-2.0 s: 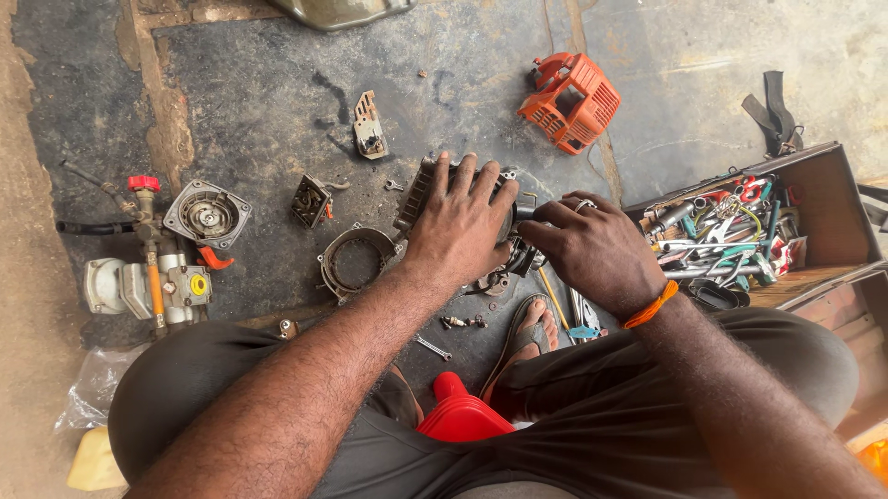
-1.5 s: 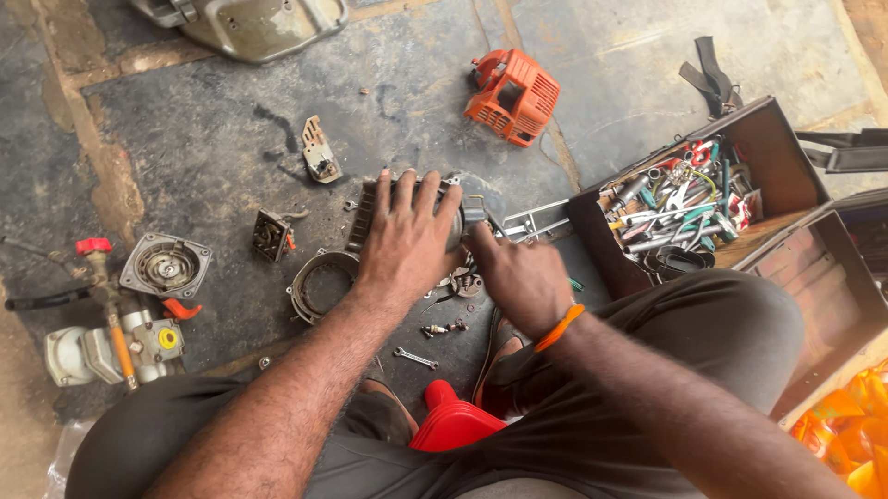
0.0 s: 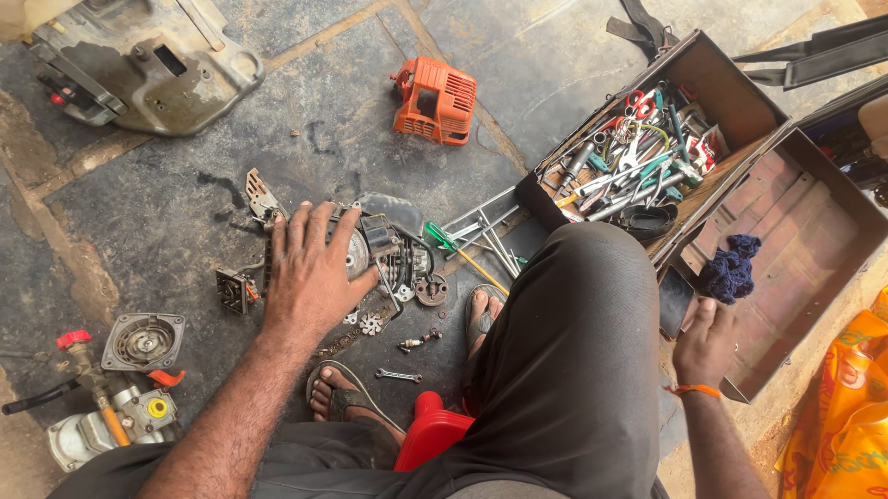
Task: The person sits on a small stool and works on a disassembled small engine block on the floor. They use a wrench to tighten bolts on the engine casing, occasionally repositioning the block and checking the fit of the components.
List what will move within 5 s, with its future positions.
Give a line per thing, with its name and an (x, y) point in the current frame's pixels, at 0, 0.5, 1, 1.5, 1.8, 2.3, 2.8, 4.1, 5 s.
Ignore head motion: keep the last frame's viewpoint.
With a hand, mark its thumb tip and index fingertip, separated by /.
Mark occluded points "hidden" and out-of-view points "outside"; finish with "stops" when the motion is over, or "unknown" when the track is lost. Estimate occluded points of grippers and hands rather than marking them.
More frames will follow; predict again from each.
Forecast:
black smartphone in a yellow case: (674, 301) (674, 301) (674, 301) (674, 301) (674, 301) (665, 305) (677, 304) outside (147, 483)
left hand: (377, 275)/(350, 209) (373, 295)/(339, 209) (368, 297)/(335, 210) unknown
right hand: (706, 284)/(702, 285) (609, 330)/(577, 334) (621, 340)/(580, 342) (630, 339)/(582, 341) (668, 340)/(610, 337) (665, 318)/(653, 320) (652, 337)/(643, 327) (374, 209)/(379, 184) (392, 240)/(388, 215)

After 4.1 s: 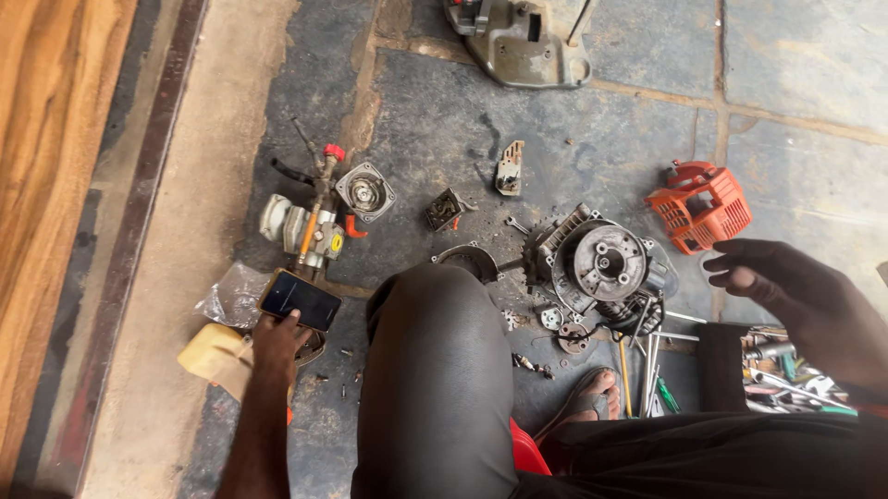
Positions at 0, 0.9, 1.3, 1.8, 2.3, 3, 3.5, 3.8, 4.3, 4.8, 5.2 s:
black smartphone in a yellow case: (301, 301) (323, 297) (315, 289) (305, 280) stops
left hand: (304, 296)/(296, 281) (288, 284)/(271, 294) (495, 75)/(465, 40) (592, 321)/(650, 237) (580, 304)/(639, 236) (590, 303)/(644, 235) (591, 311)/(644, 236) (591, 312)/(642, 236) (590, 306)/(640, 235) (581, 308)/(642, 231) (577, 300)/(640, 231)
right hand: (729, 271)/(721, 252) (711, 302)/(699, 277) (669, 304)/(676, 287) (634, 305)/(638, 320) (634, 305)/(625, 314) (669, 301)/(665, 288) (669, 317)/(657, 296) (673, 317)/(653, 294) (678, 312)/(654, 288) (650, 305)/(670, 290) (637, 296)/(643, 302)

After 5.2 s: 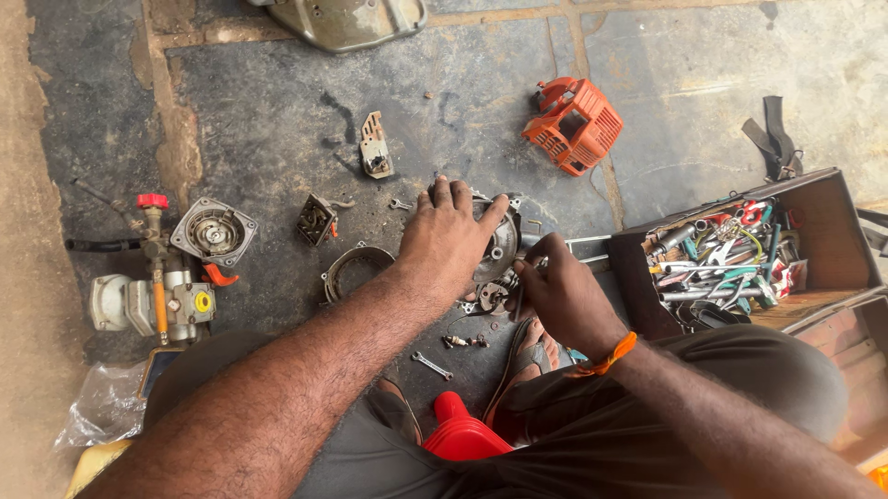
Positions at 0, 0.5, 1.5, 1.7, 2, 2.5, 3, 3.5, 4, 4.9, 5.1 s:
thin L-shaped hex wrench: (519, 298) (524, 302) hidden hidden hidden hidden hidden (547, 292) hidden hidden hidden
right hand: (516, 266)/(526, 267) (523, 276)/(526, 278) (546, 272)/(530, 258) (551, 267)/(531, 251) (556, 277)/(528, 258) (540, 274)/(543, 257) (520, 266)/(524, 272) (536, 276)/(535, 278) (545, 270)/(540, 256) (541, 275)/(531, 258) (544, 272)/(531, 258)

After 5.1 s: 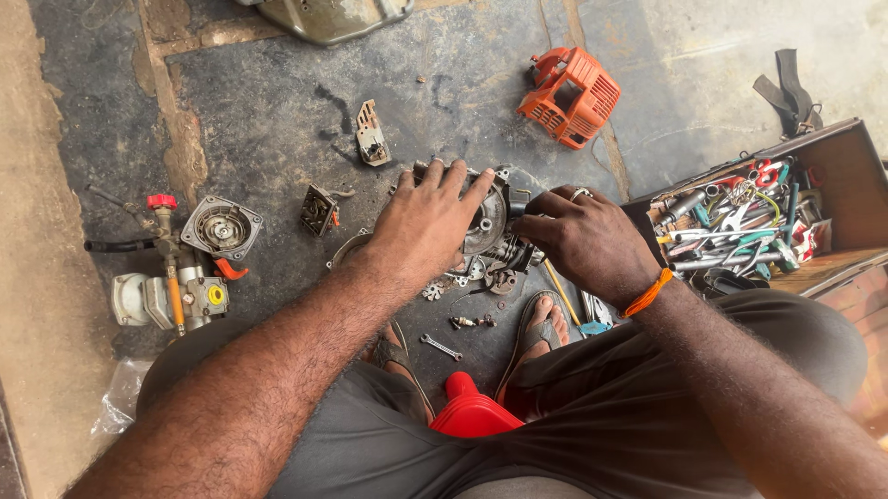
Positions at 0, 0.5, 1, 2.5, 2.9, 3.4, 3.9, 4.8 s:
left hand: (457, 266)/(486, 167) (460, 268)/(486, 167) (466, 271)/(472, 158) stops
right hand: (530, 241)/(517, 227) (537, 238)/(514, 224) (526, 247)/(536, 220) (534, 241)/(519, 233) (532, 237)/(510, 227) (518, 243)/(525, 222) (508, 234)/(518, 235) (528, 245)/(527, 231)

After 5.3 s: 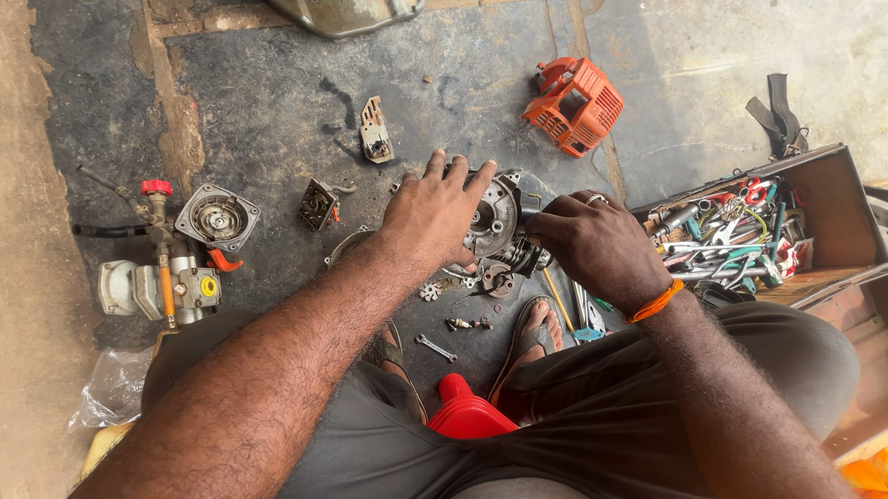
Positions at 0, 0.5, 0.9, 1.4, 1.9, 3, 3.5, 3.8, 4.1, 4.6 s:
left hand: (470, 272)/(486, 159) (454, 269)/(489, 162) (453, 268)/(487, 162) (454, 266)/(485, 160) (502, 260)/(453, 162) (485, 260)/(452, 163) (480, 258)/(447, 162) (475, 258)/(445, 164) (473, 260)/(447, 160) (491, 249)/(432, 175)
right hand: (532, 244)/(529, 232) (527, 246)/(528, 232) (527, 245)/(537, 232) (520, 239)/(531, 241) (544, 220)/(550, 230) (540, 234)/(541, 236) (537, 240)/(537, 236) (534, 241)/(537, 239) (533, 243)/(536, 240) (532, 255)/(539, 249)

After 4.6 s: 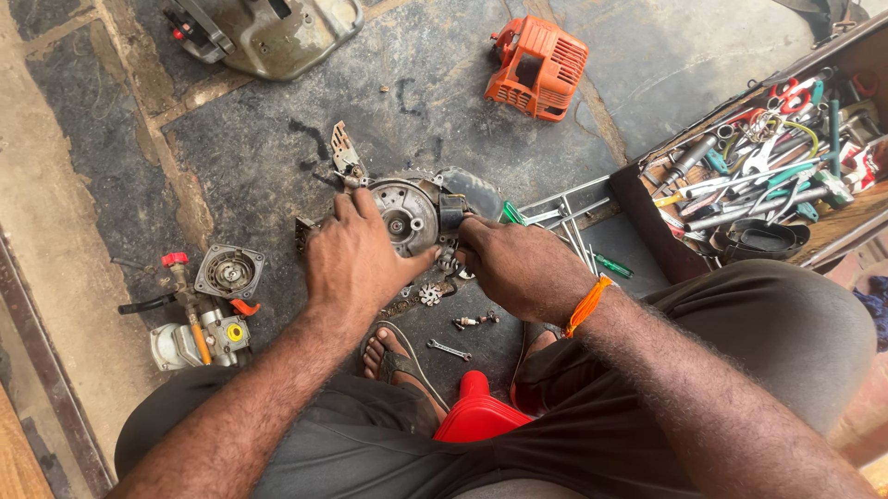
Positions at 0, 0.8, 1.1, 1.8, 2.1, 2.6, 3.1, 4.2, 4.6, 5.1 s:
left hand: (433, 257)/(355, 201) (432, 262)/(357, 191) (415, 269)/(370, 177) (410, 246)/(407, 163) (414, 240)/(410, 161) (422, 235)/(415, 163) (425, 285)/(419, 164) (430, 274)/(424, 164) (411, 241)/(429, 167) (410, 257)/(411, 165)
right hand: (460, 259)/(473, 249) (460, 259)/(470, 246) (462, 251)/(470, 238) (469, 244)/(454, 234) (471, 245)/(451, 234) (471, 248)/(441, 239) (454, 248)/(461, 222) (453, 236)/(463, 246) (467, 250)/(471, 238) (459, 248)/(454, 234)

